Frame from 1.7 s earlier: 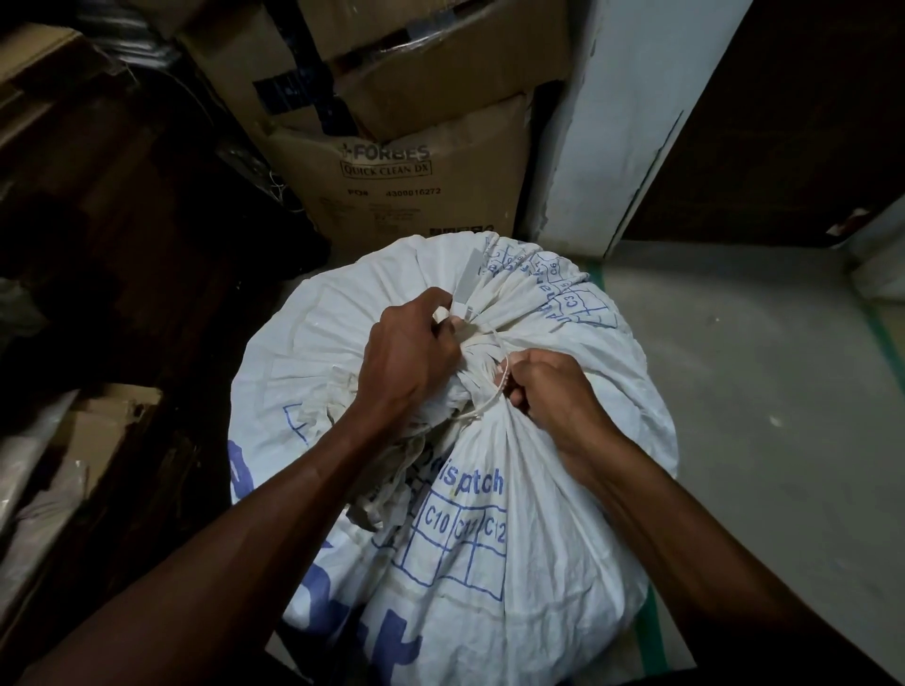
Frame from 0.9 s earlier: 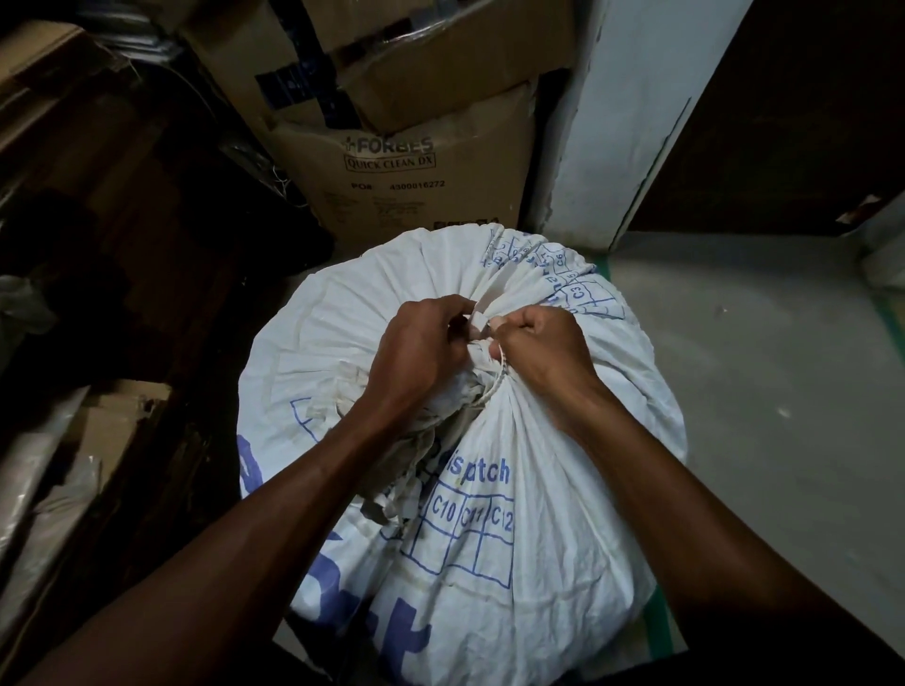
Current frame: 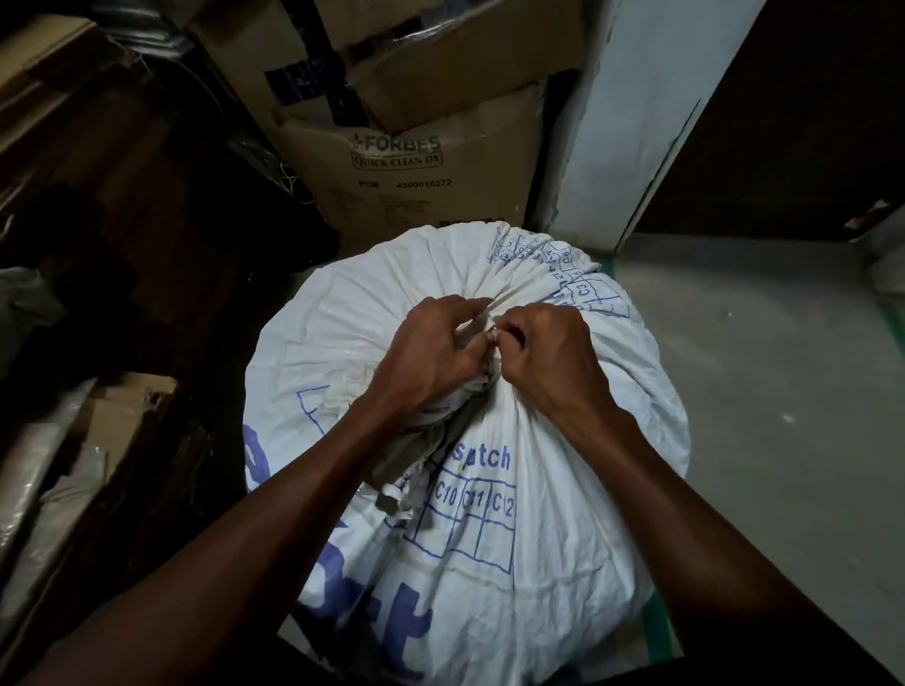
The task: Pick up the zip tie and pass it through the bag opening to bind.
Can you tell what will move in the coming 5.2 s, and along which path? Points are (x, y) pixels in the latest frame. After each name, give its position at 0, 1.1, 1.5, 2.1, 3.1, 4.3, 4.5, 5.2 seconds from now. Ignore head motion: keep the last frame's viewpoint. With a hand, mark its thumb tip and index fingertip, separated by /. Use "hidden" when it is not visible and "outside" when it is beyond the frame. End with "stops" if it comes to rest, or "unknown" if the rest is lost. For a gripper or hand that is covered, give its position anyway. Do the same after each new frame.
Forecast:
white zip tie with tag: (492, 332) (499, 328) (491, 333) (501, 356) (487, 338) (495, 338) (500, 341) (502, 331)
left hand: (486, 333)/(493, 310) (488, 346)/(513, 307) (489, 338)/(496, 293) (504, 344)/(495, 338) (490, 343)/(487, 328) (489, 343)/(487, 321) (495, 345)/(491, 327) (504, 349)/(501, 340)
right hand: (500, 333)/(512, 350) (497, 276)/(509, 295) (501, 329)/(493, 323) (493, 376)/(495, 364) (488, 356)/(498, 368) (495, 355)/(495, 354) (514, 361)/(503, 345) (531, 346)/(513, 333)

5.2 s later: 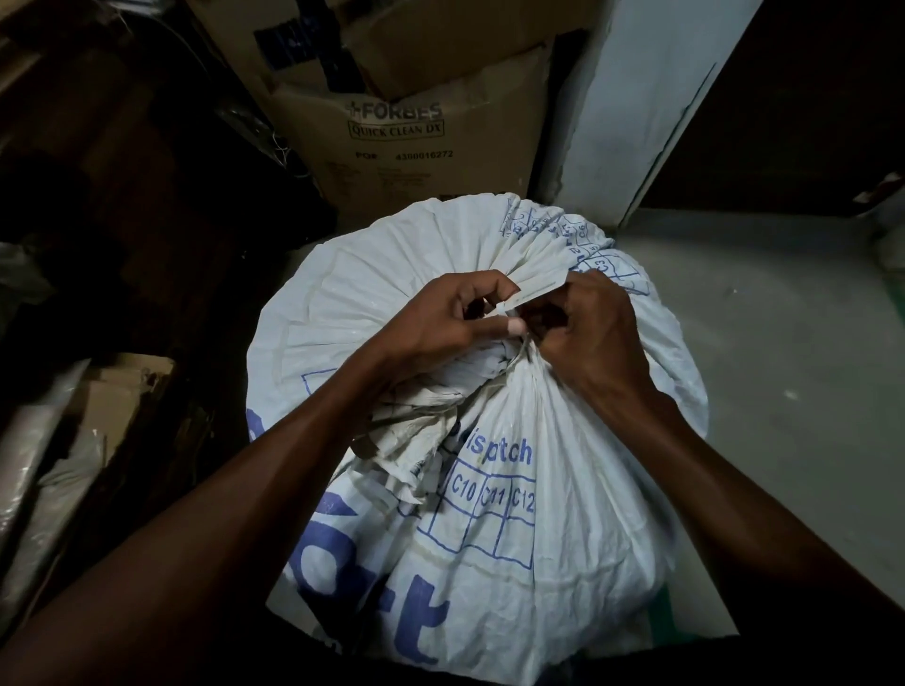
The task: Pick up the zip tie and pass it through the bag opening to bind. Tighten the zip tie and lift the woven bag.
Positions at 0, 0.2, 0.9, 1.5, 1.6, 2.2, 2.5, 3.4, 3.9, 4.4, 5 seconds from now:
white zip tie with tag: (518, 306) (520, 306) (490, 292) (456, 308) (456, 308) hidden hidden hidden hidden hidden hidden
left hand: (519, 325)/(515, 315) (519, 324)/(513, 324) (505, 316)/(510, 304) (491, 377)/(486, 272) (487, 363)/(468, 286) unknown
right hand: (546, 322)/(527, 309) (546, 323)/(543, 304) (502, 396)/(500, 305) (478, 381)/(487, 289) (476, 381)/(491, 285) unknown

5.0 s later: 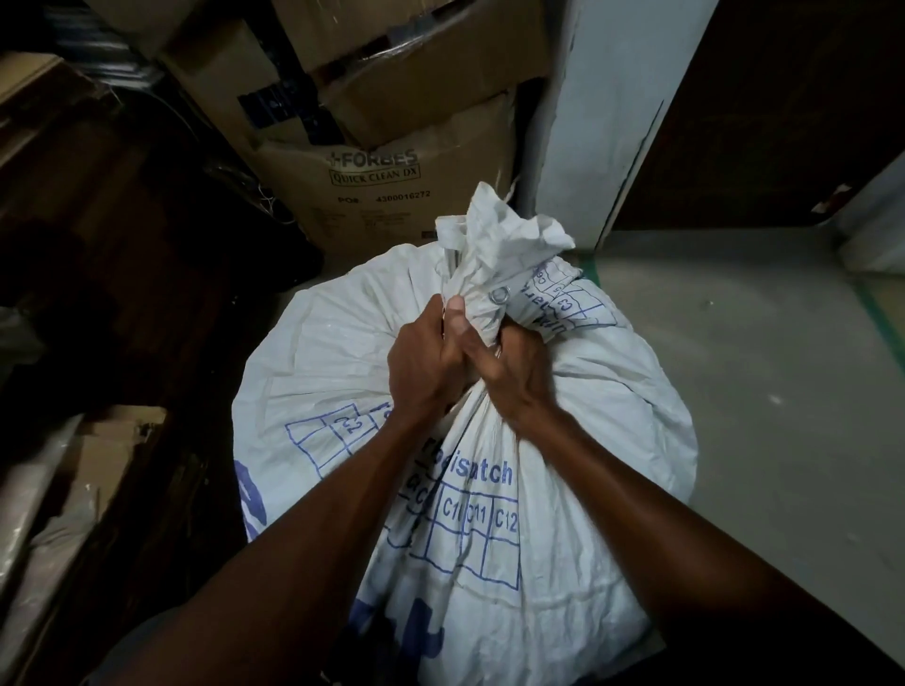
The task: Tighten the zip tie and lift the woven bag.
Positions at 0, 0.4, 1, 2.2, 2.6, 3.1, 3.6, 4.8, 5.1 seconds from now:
white woven sack with blue print: (464, 447) (471, 449) (465, 446) hidden hidden hidden hidden outside outside
right hand: (460, 313)/(468, 325) (486, 304)/(491, 303) (475, 303)/(477, 321) unknown

